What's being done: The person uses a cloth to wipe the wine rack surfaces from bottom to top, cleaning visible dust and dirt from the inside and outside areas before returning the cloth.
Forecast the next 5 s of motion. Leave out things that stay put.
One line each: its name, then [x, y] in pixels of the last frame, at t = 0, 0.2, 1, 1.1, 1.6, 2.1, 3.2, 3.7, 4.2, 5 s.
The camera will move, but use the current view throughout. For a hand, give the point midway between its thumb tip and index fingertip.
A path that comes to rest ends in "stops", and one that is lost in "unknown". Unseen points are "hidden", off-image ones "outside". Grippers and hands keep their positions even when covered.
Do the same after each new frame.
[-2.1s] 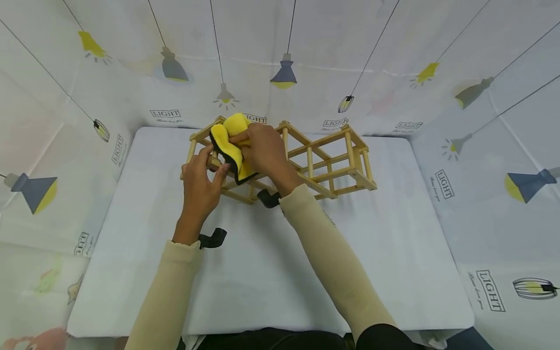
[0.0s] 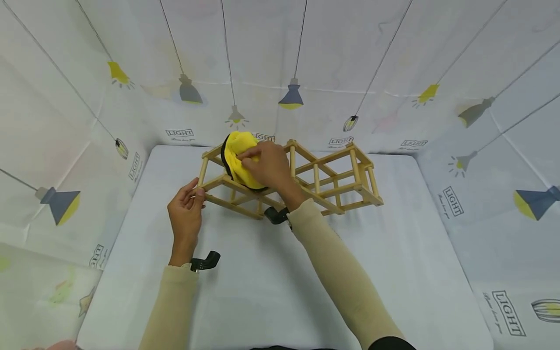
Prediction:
yellow cloth with dark backing: [240, 158] [240, 161] [215, 171] [214, 169] [219, 170] [222, 177] [218, 177] [227, 174] [252, 157] [322, 186]
right hand: [252, 156] [252, 161] [234, 169] [228, 166] [239, 168] [239, 169] [227, 175] [237, 170] [260, 153] [340, 181]

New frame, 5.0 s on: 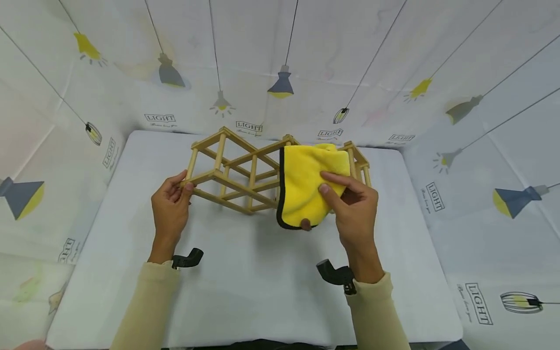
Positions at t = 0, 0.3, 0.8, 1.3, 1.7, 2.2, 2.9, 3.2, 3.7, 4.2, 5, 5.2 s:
yellow cloth with dark backing: [311, 184] [343, 176] [341, 177] [330, 186] [336, 185] [330, 195] [375, 188] [371, 201] [365, 222] [356, 208] [354, 196] [339, 201]
wooden lattice wine rack: [278, 175] [282, 177] [283, 177] [280, 175] [281, 174] [289, 171] [291, 176] [293, 178] [294, 183] [295, 182] [302, 185] [301, 184]
left hand: [199, 177] [204, 175] [228, 167] [226, 148] [277, 172] [292, 168] [292, 165] [290, 160] [286, 164] [318, 216] [300, 218] [291, 214]
right hand: [329, 179] [358, 175] [356, 174] [346, 182] [352, 188] [349, 199] [384, 188] [382, 201] [381, 216] [370, 200] [370, 184] [350, 194]

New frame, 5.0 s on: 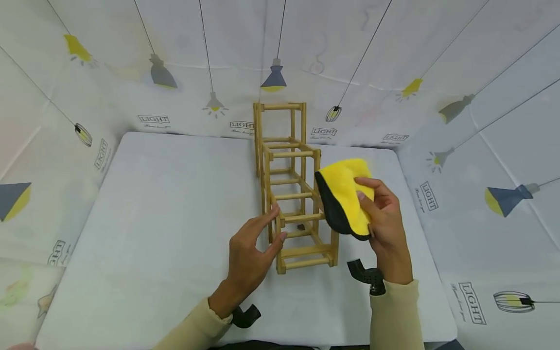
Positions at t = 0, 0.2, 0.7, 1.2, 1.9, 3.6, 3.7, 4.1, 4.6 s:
yellow cloth with dark backing: [345, 197] [330, 203] [311, 208] [329, 165] [340, 165] [381, 166] [381, 173] [379, 196] [381, 207]
wooden lattice wine rack: [291, 187] [291, 185] [295, 184] [294, 179] [288, 173] [279, 165] stops
left hand: [289, 220] [281, 215] [259, 191] [287, 209] [254, 192] [228, 154] stops
right hand: [361, 186] [341, 195] [328, 195] [340, 157] [354, 159] [382, 162] unknown

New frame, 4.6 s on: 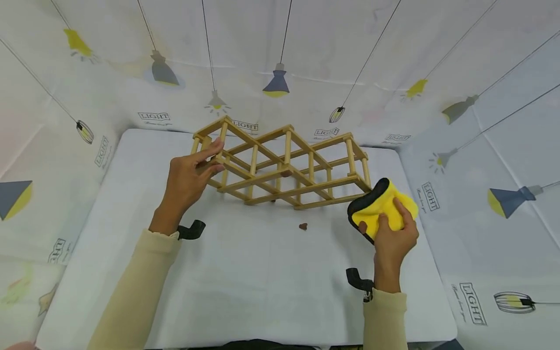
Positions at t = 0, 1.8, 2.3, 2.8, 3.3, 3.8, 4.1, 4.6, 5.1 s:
yellow cloth with dark backing: [382, 209] [342, 201] [332, 198] [317, 208] [302, 217] [286, 201] [290, 205] [295, 204] [289, 204]
right hand: [393, 200] [349, 201] [347, 192] unknown

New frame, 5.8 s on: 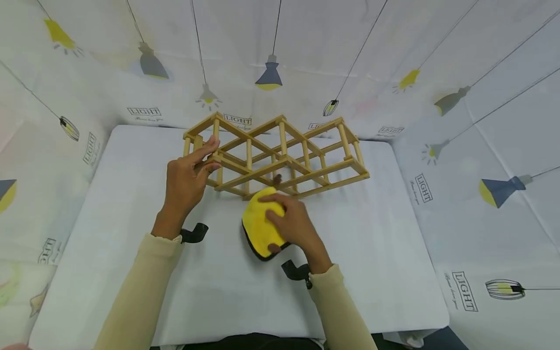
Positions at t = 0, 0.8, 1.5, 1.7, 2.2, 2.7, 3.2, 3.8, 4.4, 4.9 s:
yellow cloth with dark backing: [264, 223] [248, 208] [224, 209] [212, 202] [210, 204] [219, 203] [234, 209] [193, 212] [189, 211] [183, 210]
left hand: [229, 153] [227, 154] [225, 148] [225, 139] [231, 136] stops
right hand: [269, 206] [266, 191] [232, 199] [224, 191] [224, 191] [231, 188] [244, 193] [203, 193] [202, 194] [194, 200]

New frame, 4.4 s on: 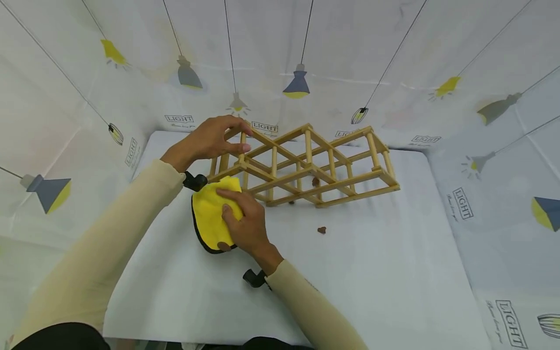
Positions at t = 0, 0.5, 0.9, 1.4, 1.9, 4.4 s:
yellow cloth with dark backing: [215, 214] [210, 213] [216, 220] [248, 225] [243, 224] [291, 231]
right hand: [228, 198] [220, 203] [226, 206] [258, 209] [255, 206] [308, 214]

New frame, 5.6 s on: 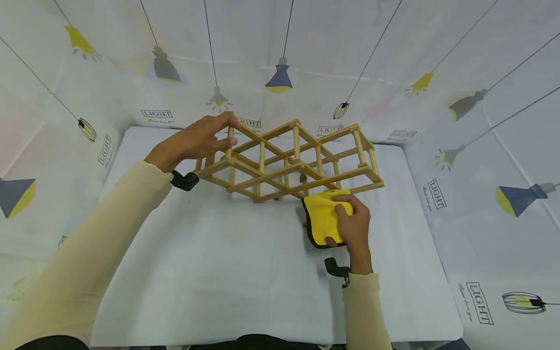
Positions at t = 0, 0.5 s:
yellow cloth with dark backing: [326, 218] [299, 224]
right hand: [342, 201] [320, 206]

